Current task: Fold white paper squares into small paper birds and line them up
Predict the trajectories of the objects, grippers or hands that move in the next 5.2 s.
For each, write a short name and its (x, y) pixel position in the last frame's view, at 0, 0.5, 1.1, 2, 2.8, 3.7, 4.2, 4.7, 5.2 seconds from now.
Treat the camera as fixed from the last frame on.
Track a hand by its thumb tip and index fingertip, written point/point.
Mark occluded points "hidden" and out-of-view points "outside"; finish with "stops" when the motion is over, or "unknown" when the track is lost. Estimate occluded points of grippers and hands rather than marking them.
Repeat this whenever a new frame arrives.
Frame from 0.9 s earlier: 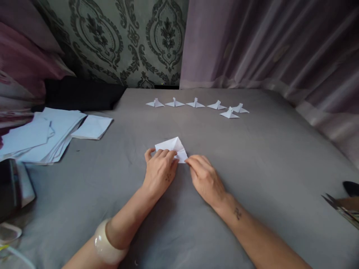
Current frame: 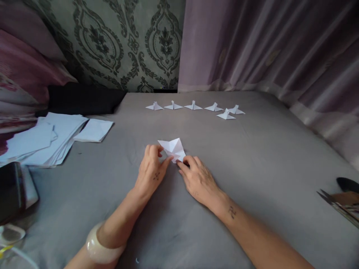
partly folded white paper square: (174, 151) (177, 151) (178, 152) (177, 151) (177, 151) (176, 152) (180, 157) (178, 161) (177, 159)
left hand: (169, 157)/(165, 149) (172, 163)/(178, 161) (170, 171)/(179, 164) (179, 164)/(177, 163) (176, 163)/(176, 166) (173, 162)/(174, 162) (173, 167)/(179, 165) (170, 172)/(179, 158) (180, 169)/(177, 167)
right hand: (182, 170)/(176, 163) (184, 172)/(177, 166) (195, 163)/(189, 160) (190, 163)/(184, 161) (191, 163)/(186, 165) (187, 163)/(184, 161) (195, 162)/(187, 162) (196, 166)/(187, 164) (191, 165)/(189, 164)

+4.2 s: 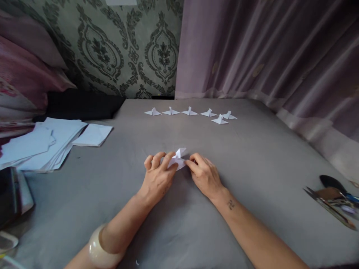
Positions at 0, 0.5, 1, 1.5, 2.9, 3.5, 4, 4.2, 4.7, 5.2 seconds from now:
left hand: (171, 168)/(177, 167) (168, 174)/(177, 160) (179, 170)/(175, 169) (175, 168)/(171, 174) (163, 169)/(170, 170) (170, 168)/(177, 164) (177, 171)/(177, 171) (176, 172)/(180, 170) (173, 175)/(184, 172) (174, 172)/(187, 168)
right hand: (193, 164)/(185, 164) (194, 167)/(184, 166) (189, 166)/(186, 166) (187, 164)/(186, 165) (190, 172)/(180, 168) (189, 174)/(178, 169) (193, 174)/(180, 171) (194, 172)/(181, 171) (199, 168)/(190, 167) (200, 164)/(193, 163)

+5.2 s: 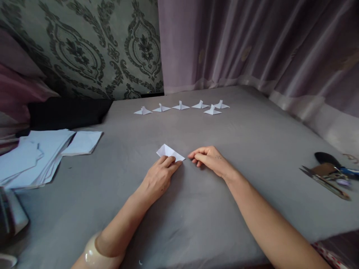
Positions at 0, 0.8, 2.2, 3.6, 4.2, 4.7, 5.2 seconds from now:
left hand: (169, 169)/(182, 163) (171, 167)/(185, 159) (174, 170)/(176, 169) (172, 164)/(171, 170) (172, 161)/(171, 163) (166, 167)/(167, 161) (166, 161)/(161, 154)
right hand: (195, 158)/(188, 158) (194, 158)/(188, 158) (189, 161)/(183, 163) (185, 160)/(185, 161) (189, 163)/(182, 165) (190, 170)/(181, 164) (189, 171)/(177, 165)

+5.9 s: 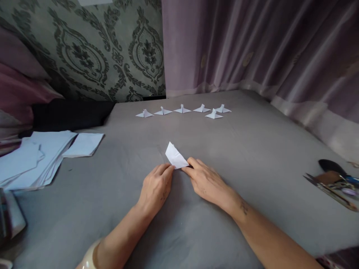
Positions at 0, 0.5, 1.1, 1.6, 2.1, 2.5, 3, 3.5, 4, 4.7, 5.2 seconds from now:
left hand: (171, 173)/(176, 168) (171, 173)/(177, 170) (172, 177)/(180, 171) (174, 178)/(184, 169) (171, 176)/(186, 167) (181, 168)/(179, 166) (177, 166)/(179, 164) (177, 167)/(178, 164) (179, 167)/(180, 167) (176, 171)/(184, 165) (166, 168)/(171, 158)
right hand: (194, 174)/(182, 173) (194, 172)/(179, 170) (186, 164)/(186, 167) (192, 160)/(192, 163) (194, 160)/(192, 162) (192, 165)/(189, 163) (196, 164)/(190, 164) (190, 163)/(187, 163) (188, 164)/(189, 163) (191, 163)/(187, 160) (191, 166)/(182, 162)

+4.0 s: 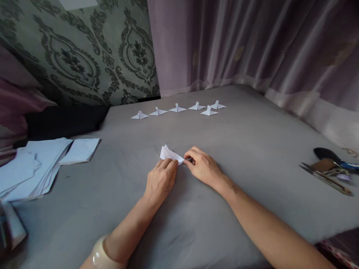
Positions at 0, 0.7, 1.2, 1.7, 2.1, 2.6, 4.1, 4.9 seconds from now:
partly folded white paper square: (171, 155) (171, 155) (170, 159) (169, 161) (171, 163) stops
left hand: (176, 166)/(178, 165) (173, 170)/(181, 164) (163, 167)/(167, 157) (169, 171)/(174, 170) (171, 175)/(176, 175) (173, 172)/(174, 176) (168, 176)/(169, 174) (175, 181)/(179, 181)
right hand: (185, 162)/(185, 161) (188, 160)/(184, 159) (188, 164)/(179, 160) (187, 161)/(179, 164) (188, 168)/(181, 171) (188, 168)/(187, 171) (187, 178)/(175, 175) (197, 175)/(186, 181)

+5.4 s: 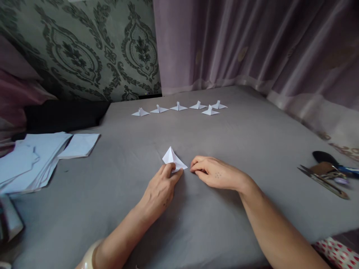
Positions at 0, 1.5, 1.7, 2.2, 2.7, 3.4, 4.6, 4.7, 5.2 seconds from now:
partly folded white paper square: (173, 160) (162, 156) (166, 163) (167, 164) (169, 162) (168, 163) (172, 159) (172, 159) (173, 162)
left hand: (172, 179)/(185, 171) (152, 162)/(150, 153) (153, 163)/(156, 158) (150, 169)/(161, 160) (159, 167)/(162, 166) (159, 158)/(159, 162) (168, 164)/(169, 159) (167, 165)/(170, 159) (169, 167)/(174, 163)
right hand: (199, 171)/(191, 179) (179, 165)/(174, 151) (179, 165)/(174, 152) (181, 165)/(174, 154) (182, 164)/(175, 155) (181, 160)/(183, 156) (181, 162)/(178, 158) (182, 161)/(178, 158) (180, 164)/(174, 161)

